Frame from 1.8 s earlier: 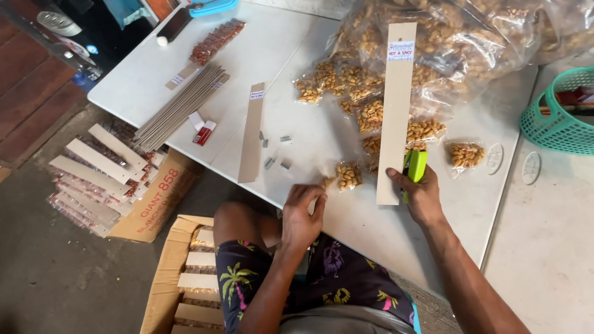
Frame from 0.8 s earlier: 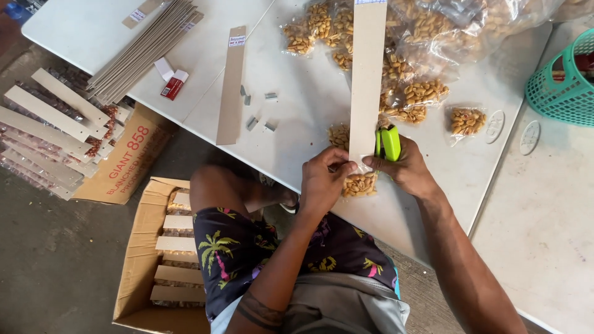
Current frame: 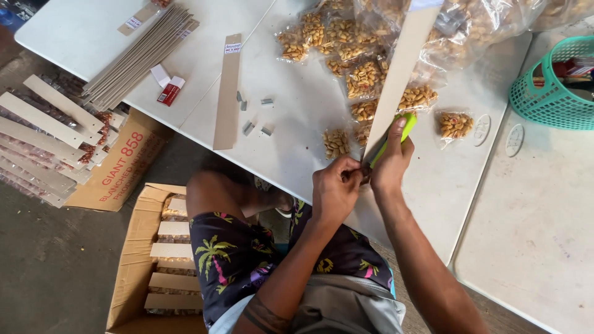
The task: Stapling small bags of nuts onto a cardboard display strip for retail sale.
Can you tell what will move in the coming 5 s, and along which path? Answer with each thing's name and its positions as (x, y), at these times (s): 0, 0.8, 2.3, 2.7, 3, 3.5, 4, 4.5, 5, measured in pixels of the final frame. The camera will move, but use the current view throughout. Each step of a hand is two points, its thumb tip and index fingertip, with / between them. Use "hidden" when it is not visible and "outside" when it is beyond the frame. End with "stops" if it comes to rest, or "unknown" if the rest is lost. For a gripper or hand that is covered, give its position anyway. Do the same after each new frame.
green stapler: (394, 137) (410, 135) (428, 130) (425, 117) (475, 130) (458, 133) (460, 138) (464, 139) (459, 125)
labelled cardboard display strip: (398, 74) (388, 78) (395, 76) (435, 64) (460, 72) (427, 87) (431, 85) (435, 88) (465, 78)
small bag of nuts: hidden (376, 174) hidden hidden (413, 199) (418, 200) stops
small bag of nuts: (336, 143) (339, 153) (384, 168) (389, 166) (419, 180) (420, 182) (415, 185) (419, 187) (420, 185)
small bag of nuts: hidden hidden hidden hidden hidden (340, 173) (417, 165) (422, 168) (425, 171)
left hand: (362, 171)/(361, 168) (339, 149)/(330, 135) (378, 147)/(374, 143) (389, 151)/(390, 147) (410, 138)/(415, 141) (335, 171)/(337, 162) (413, 146)/(417, 140) (417, 149)/(413, 143) (422, 153)/(422, 146)
right hand: (399, 115)/(388, 131) (386, 142)/(396, 136) (410, 112)/(417, 116) (441, 91)/(421, 107) (429, 137)/(463, 145) (424, 137)/(436, 131) (432, 135)/(442, 133) (425, 144)/(444, 135) (472, 97)/(459, 120)

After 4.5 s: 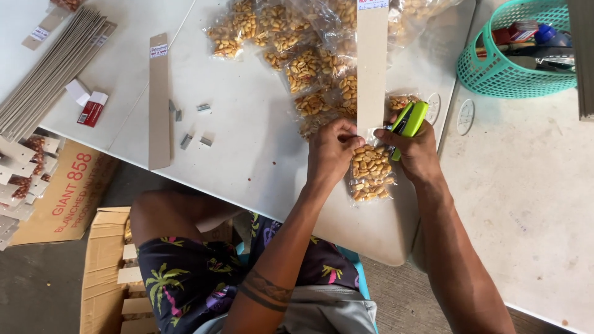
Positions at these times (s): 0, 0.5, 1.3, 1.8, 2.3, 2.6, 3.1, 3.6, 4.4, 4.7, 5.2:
green stapler: (407, 124) (401, 109) (410, 113) (410, 115) (411, 111) (410, 112) (424, 97) (402, 100) (415, 104) (414, 104) (430, 101)
labelled cardboard display strip: (371, 72) (399, 58) (388, 62) (385, 62) (386, 61) (382, 64) (396, 61) (382, 54) (392, 51) (394, 56) (400, 56)
small bag of nuts: (313, 128) (313, 128) (302, 124) (341, 107) (382, 144) (380, 146) (382, 149) (374, 146) hidden hidden hidden
small bag of nuts: hidden hidden hidden hidden (306, 115) (306, 115) (306, 115) (306, 115) (377, 131) (379, 134) (381, 137)
left hand: (363, 140)/(358, 134) (369, 144)/(367, 137) (286, 113)/(288, 111) (305, 122)/(312, 126) (379, 123)/(360, 106) (370, 128)/(363, 118) (375, 127)/(370, 121) (356, 118)/(351, 99) (374, 110)/(371, 103) (378, 110)/(372, 104) (378, 113)/(375, 107)
right hand: (369, 135)/(388, 122) (406, 80)/(403, 103) (369, 121)/(386, 116) (379, 118)/(387, 118) (366, 115)/(384, 116) (366, 117)/(381, 116) (449, 67)/(410, 87) (367, 100)/(379, 102) (393, 97)/(394, 102) (383, 111)/(394, 106) (421, 85)/(413, 91)

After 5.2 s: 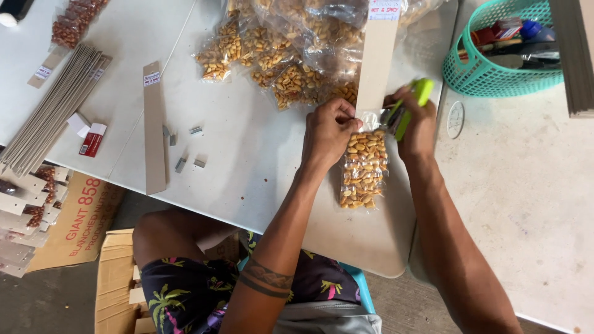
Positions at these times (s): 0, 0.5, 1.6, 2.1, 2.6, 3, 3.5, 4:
green stapler: (410, 106) (404, 89) (398, 86) (395, 105) (396, 110) (364, 121) (371, 120) (369, 121)
labelled cardboard display strip: (376, 65) (388, 57) (394, 51) (368, 61) (364, 64) (327, 90) (332, 76) (331, 77)
small bag of nuts: (358, 200) (357, 200) (360, 204) (361, 206) (362, 218) (347, 225) stops
small bag of nuts: (367, 145) (372, 145) (370, 144) (366, 150) (374, 167) (342, 167) hidden hidden
small bag of nuts: hidden hidden hidden hidden (263, 148) (288, 156) (341, 150) (341, 154)
left hand: (361, 121)/(357, 116) (357, 125)/(358, 119) (363, 130)/(364, 126) (313, 100)/(296, 64) (270, 139)/(259, 131) (281, 136)/(281, 137) (329, 130)/(322, 131) (331, 134)/(325, 130)
right hand: (400, 91)/(394, 98) (418, 56)/(403, 83) (412, 57)/(391, 81) (365, 107)/(378, 101) (370, 120)/(380, 105) (334, 129)/(345, 117) (339, 125)/(350, 111) (343, 127)/(351, 112)

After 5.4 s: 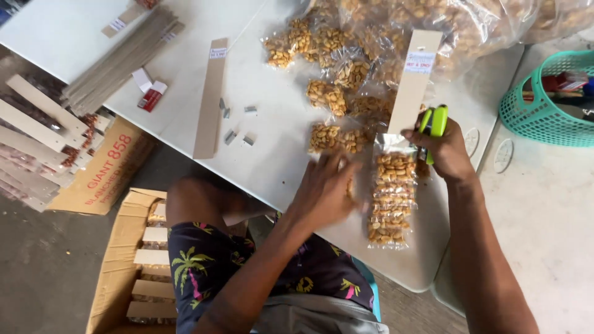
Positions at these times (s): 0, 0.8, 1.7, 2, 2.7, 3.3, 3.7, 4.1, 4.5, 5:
green stapler: (432, 128) (439, 130) (439, 134) (442, 131) (443, 130) (453, 112) (442, 120) (437, 129) (434, 131) (442, 125)
labelled cardboard display strip: (412, 91) (416, 91) (416, 100) (425, 90) (423, 91) (447, 87) (427, 97) (413, 96) (409, 101) (419, 93)
small bag of nuts: (351, 186) (464, 135) (475, 163) (450, 144) (441, 142) (447, 147) (409, 153) (414, 151) hidden hidden
small bag of nuts: hidden hidden hidden hidden (375, 101) (375, 101) (355, 106) (338, 110) (384, 153) (404, 147)
left hand: (362, 202)/(361, 164) (412, 167)/(401, 138) (403, 160)/(400, 157) (407, 134)/(405, 128) (402, 136)/(399, 126) (411, 142)/(411, 133) (369, 111)/(366, 88) (331, 112)/(335, 104) (375, 126)/(379, 127) (402, 127)/(397, 117)
right hand: (399, 138)/(411, 128) (396, 137)/(413, 124) (428, 121)/(422, 125) (414, 128)/(423, 125) (407, 133)/(423, 123) (472, 75)/(458, 94) (409, 125)/(423, 120) (409, 129)/(421, 120) (427, 116)/(424, 120) (417, 118)/(427, 114)

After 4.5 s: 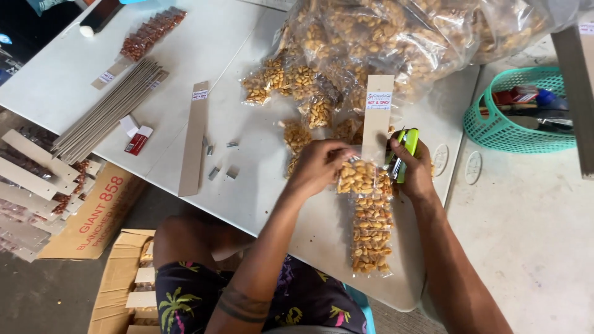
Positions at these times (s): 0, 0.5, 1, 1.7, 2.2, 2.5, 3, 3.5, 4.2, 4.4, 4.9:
green stapler: (404, 151) (408, 145) (425, 141) (412, 123) (407, 141) (408, 140) (412, 139) (413, 140) (412, 128) (412, 132) (414, 136)
labelled cardboard display strip: (377, 125) (383, 118) (390, 117) (411, 108) (386, 122) (386, 123) (388, 118) (388, 120) (388, 115) (384, 120) (386, 123)
small bag of nuts: (371, 264) (373, 263) (374, 262) (372, 262) (372, 270) (373, 268) (374, 269) (373, 271) (380, 269) (384, 275) (382, 275)
small bag of nuts: (357, 176) (377, 169) (378, 169) (383, 174) (380, 176) (379, 174) hidden hidden hidden hidden hidden
small bag of nuts: (296, 135) (296, 135) (296, 135) (296, 135) (300, 140) (305, 142) (385, 158) (380, 161) (378, 160) (379, 161) hidden
small bag of nuts: hidden hidden hidden hidden hidden hidden (296, 126) (296, 126) (296, 126) (301, 130) (368, 159)
left hand: (345, 152)/(350, 153) (372, 150)/(366, 141) (375, 151)/(370, 147) (378, 155)/(380, 152) (302, 136)/(277, 121) (295, 135)/(295, 133) (379, 140)/(374, 135) (377, 144)/(373, 138) (376, 138)/(368, 131) (319, 130)/(294, 129) (357, 131)/(356, 129)
right hand: (395, 138)/(394, 141) (385, 141)/(394, 136) (429, 114)/(423, 124) (434, 100)/(414, 112) (373, 146)/(391, 140) (377, 144)/(394, 135) (378, 136)/(390, 130) (395, 130)/(398, 128) (412, 94)/(395, 118) (386, 129)/(400, 123) (414, 116)/(405, 123)

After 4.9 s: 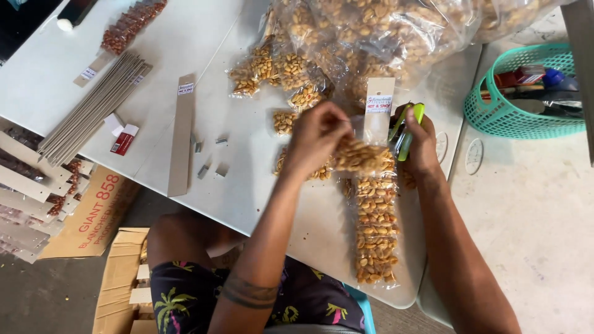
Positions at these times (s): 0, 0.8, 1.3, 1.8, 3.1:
green stapler: (407, 128) (432, 116) (407, 91) (490, 166) (407, 205)
labelled cardboard display strip: (378, 115) (385, 110) (388, 103) (365, 111) (360, 111)
small bag of nuts: (358, 156) (379, 149) (376, 146) (373, 156) (375, 161)
left hand: (347, 126)/(345, 124) (376, 126)/(374, 121) (370, 128)/(373, 123) (373, 176)/(378, 145) (378, 160)/(380, 144)
right hand: (406, 108)/(398, 115) (454, 87)/(432, 102) (422, 65)/(397, 88) (513, 148)/(491, 156) (398, 226)/(398, 209)

